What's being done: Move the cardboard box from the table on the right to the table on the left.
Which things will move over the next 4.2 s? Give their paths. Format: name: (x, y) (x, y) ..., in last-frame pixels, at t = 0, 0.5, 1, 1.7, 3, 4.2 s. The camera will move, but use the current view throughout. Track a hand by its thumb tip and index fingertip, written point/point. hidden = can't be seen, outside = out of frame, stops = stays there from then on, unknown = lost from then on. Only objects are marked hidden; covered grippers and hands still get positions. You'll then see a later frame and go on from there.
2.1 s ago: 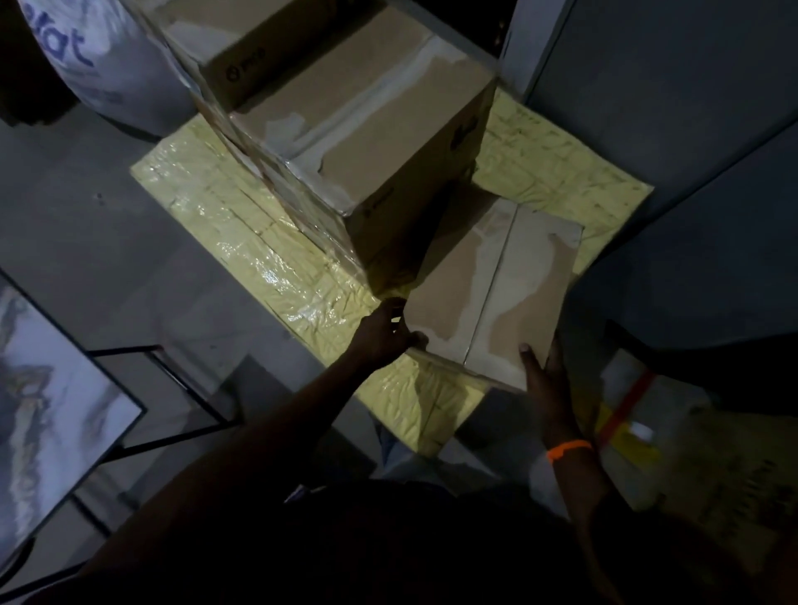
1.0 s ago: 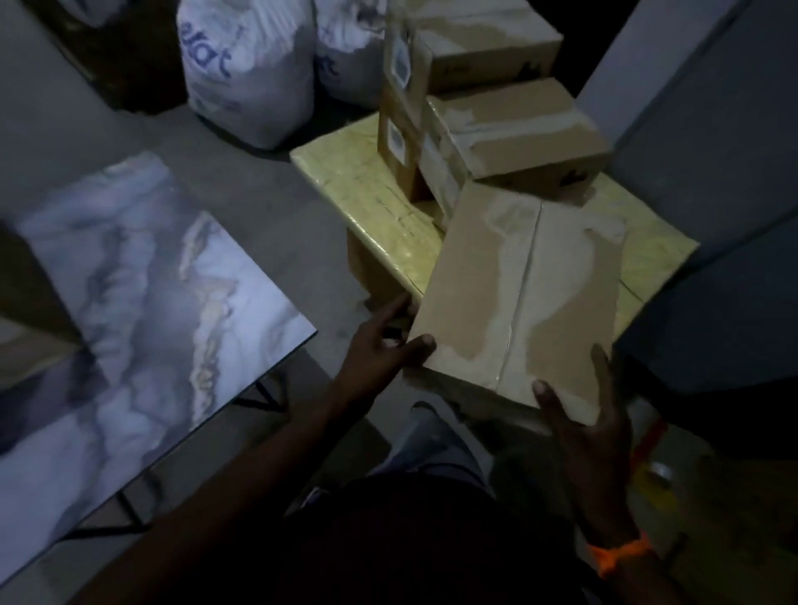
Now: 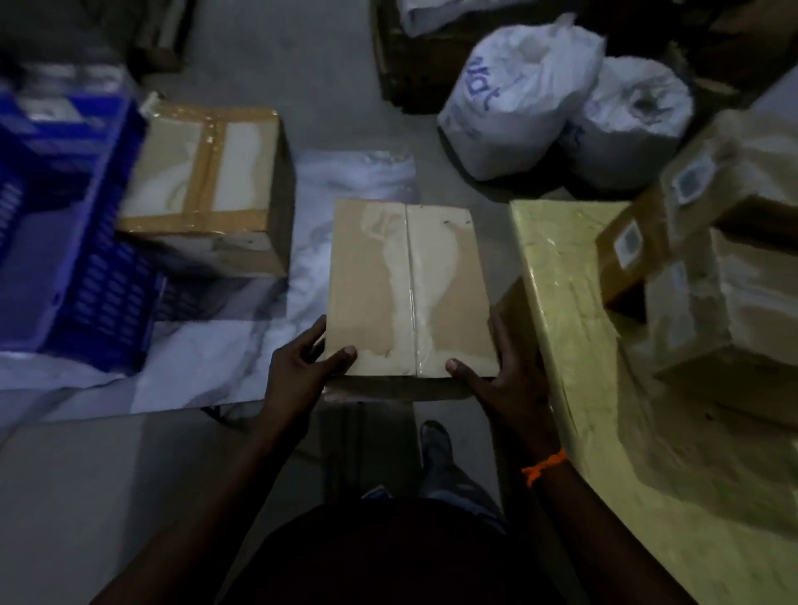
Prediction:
PICO cardboard box with clear tape: (410, 294) (390, 265) (387, 271) (390, 188) (396, 208) (391, 278)
left hand: (353, 352)/(338, 315) (352, 333)/(327, 315) (330, 264)/(319, 255) (293, 198)/(301, 203) (327, 230)/(297, 195) (338, 256)/(321, 241)
right hand: (446, 363)/(489, 308) (444, 323)/(463, 271) (426, 248)/(448, 228) (482, 175)/(465, 174) (460, 216)/(473, 174) (436, 251)/(429, 216)

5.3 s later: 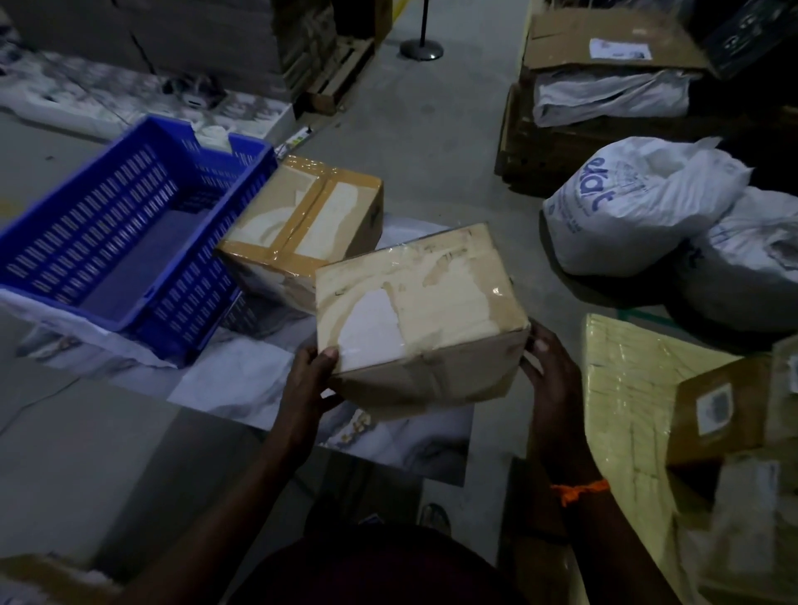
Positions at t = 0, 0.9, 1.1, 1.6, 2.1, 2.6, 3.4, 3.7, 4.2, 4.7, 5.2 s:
PICO cardboard box with clear tape: (421, 322) (359, 353) (385, 377) (388, 369) (419, 375) (414, 406) (421, 363) (415, 378) (415, 387) stops
left hand: (332, 353)/(337, 349) (261, 370)/(247, 334) (284, 412)/(272, 372) (292, 387)/(296, 329) (306, 348)/(308, 349) (326, 424)/(312, 417) (281, 367)/(309, 365) (306, 391)/(301, 384) (386, 404)/(378, 357) (388, 406)/(379, 365) (362, 419)/(344, 365)
right hand: (537, 339)/(520, 317) (436, 375)/(450, 344) (464, 384)/(480, 350) (458, 353)/(472, 327) (534, 344)/(521, 344) (500, 417)/(506, 403) (549, 361)/(533, 367) (522, 388)/(525, 395) (424, 397)/(433, 353) (405, 399)/(416, 353) (458, 399)/(482, 351)

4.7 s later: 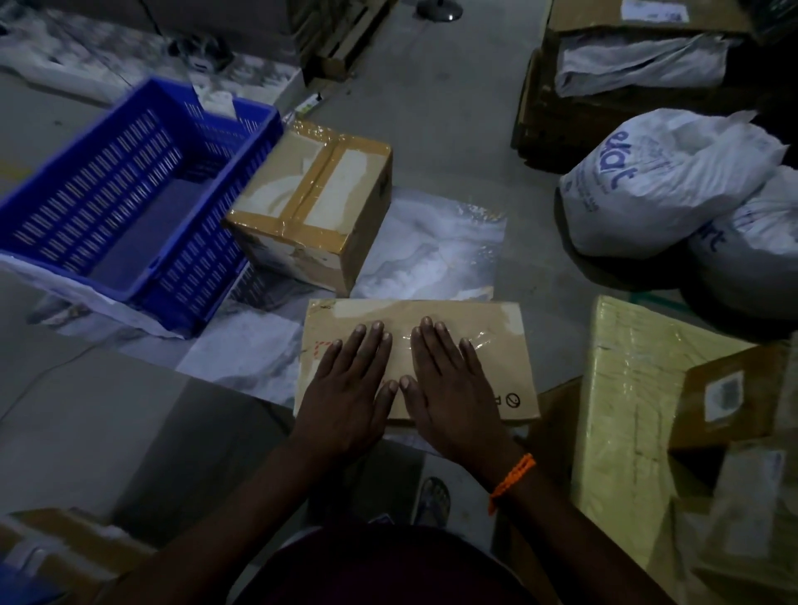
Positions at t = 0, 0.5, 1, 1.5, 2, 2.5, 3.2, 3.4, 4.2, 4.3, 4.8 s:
PICO cardboard box with clear tape: (415, 359) (415, 363) (417, 359) (417, 350) (405, 350) (407, 357) (406, 357) (406, 358) (407, 358) (404, 360) (414, 320)
left hand: (390, 382)/(383, 341) (364, 393)/(347, 340) (365, 365)/(324, 306) (334, 321)/(296, 283) (318, 391)/(308, 374) (385, 358)/(365, 315) (387, 361)/(370, 318) (385, 416)/(378, 371) (364, 354)/(322, 311) (361, 331)/(313, 301) (293, 308)/(309, 307)
right hand: (408, 376)/(420, 330) (461, 377)/(488, 329) (480, 343)/(526, 313) (524, 305)/(520, 297) (505, 400)/(517, 369) (413, 349)/(444, 307) (413, 357)/(439, 313) (424, 416)/(441, 368) (455, 331)/(479, 311) (455, 319)/(469, 307) (539, 297)/(514, 301)

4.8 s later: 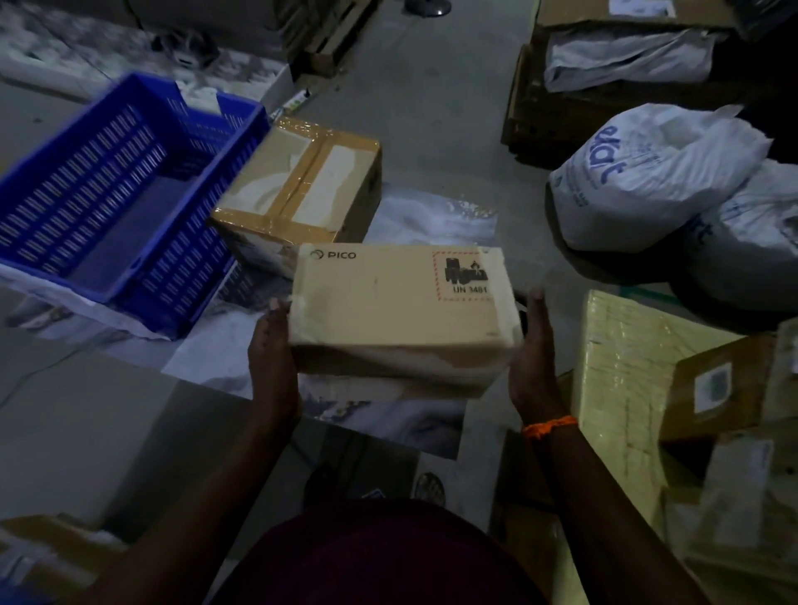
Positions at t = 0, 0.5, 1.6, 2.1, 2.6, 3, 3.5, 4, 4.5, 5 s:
PICO cardboard box with clear tape: (404, 318) (394, 323) (397, 321) (397, 325) (398, 363) (403, 344) stops
left hand: (279, 308)/(296, 307) (351, 315)/(335, 276) (366, 341)/(362, 301) (343, 304)/(307, 264) (296, 304)/(291, 299) (310, 373)/(306, 353) (395, 348)/(377, 305) (394, 347)/(378, 306) (362, 409)/(353, 366) (363, 404)/(355, 363)
right hand: (530, 293)/(505, 298) (427, 315)/(456, 279) (381, 345)/(382, 302) (454, 297)/(487, 267) (505, 298)/(508, 304) (500, 371)/(504, 342) (405, 335)/(433, 294) (403, 335)/(424, 294) (430, 405)/(446, 360) (431, 403)/(450, 360)

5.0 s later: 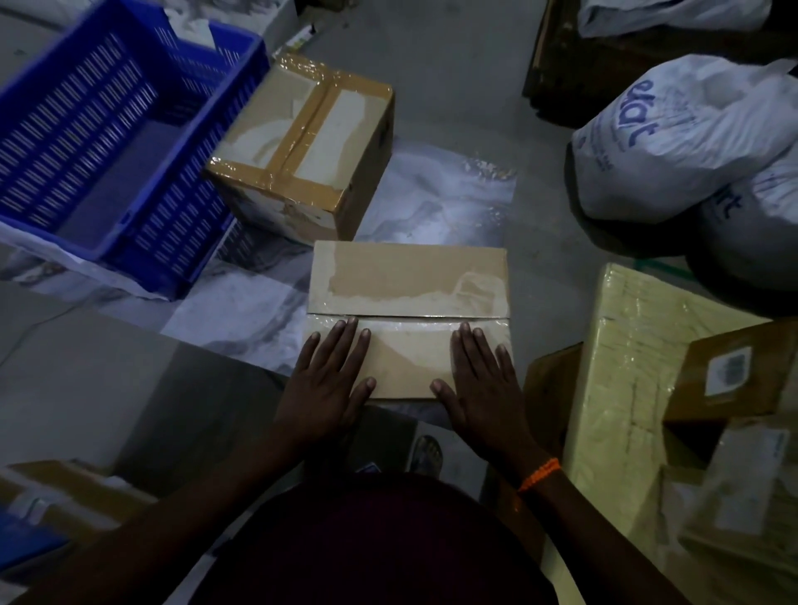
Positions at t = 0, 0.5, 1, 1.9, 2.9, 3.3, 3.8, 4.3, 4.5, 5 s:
PICO cardboard box with clear tape: (409, 321) (409, 328) (407, 328) (432, 264) (431, 265) (433, 260) (444, 270) (455, 304) (436, 321) (437, 319)
left hand: (367, 378)/(360, 334) (459, 295)/(446, 237) (431, 258)/(398, 205) (416, 259)/(388, 197) (379, 314)/(382, 268) (381, 273)/(385, 251) (397, 230)/(365, 194) (372, 255)/(382, 248) (367, 306)/(366, 305) (408, 250)/(397, 253)
right hand: (439, 379)/(460, 335) (486, 376)/(476, 392) (504, 316)/(502, 306) (457, 253)/(496, 202) (460, 316)/(478, 272) (476, 279)/(488, 249) (521, 201)/(504, 210) (585, 302)/(553, 292) (504, 338)/(511, 325) (489, 278)/(500, 272)

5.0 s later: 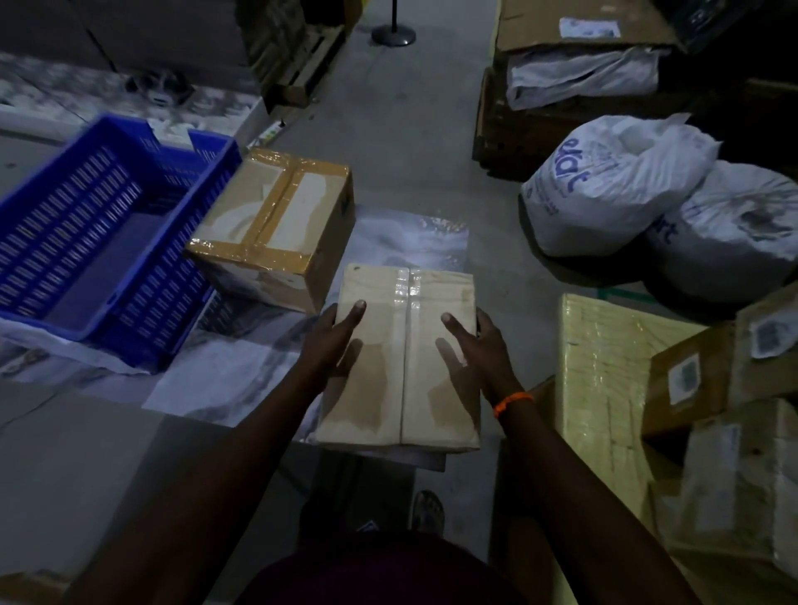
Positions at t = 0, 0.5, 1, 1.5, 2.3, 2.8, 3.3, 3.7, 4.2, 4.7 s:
PICO cardboard box with clear tape: (403, 358) (398, 313) (391, 316) (391, 316) (393, 313) (395, 314) (346, 362) (350, 373) (373, 379) (426, 326)
left hand: (367, 298)/(361, 304) (289, 311)/(315, 305) (381, 301)/(364, 259) (377, 314)/(361, 276) (364, 363)/(359, 309) (330, 347)/(311, 311) (408, 290)/(398, 256) (417, 380)/(409, 344) (398, 436)/(401, 418) (362, 361)/(359, 364)
right hand: (443, 316)/(455, 310) (492, 322)/(478, 319) (401, 301)/(440, 258) (405, 306)/(433, 268) (422, 365)/(437, 311) (473, 324)/(502, 296) (458, 364)/(470, 372) (438, 346)/(451, 342) (436, 339)/(450, 329) (479, 358)/(486, 352)

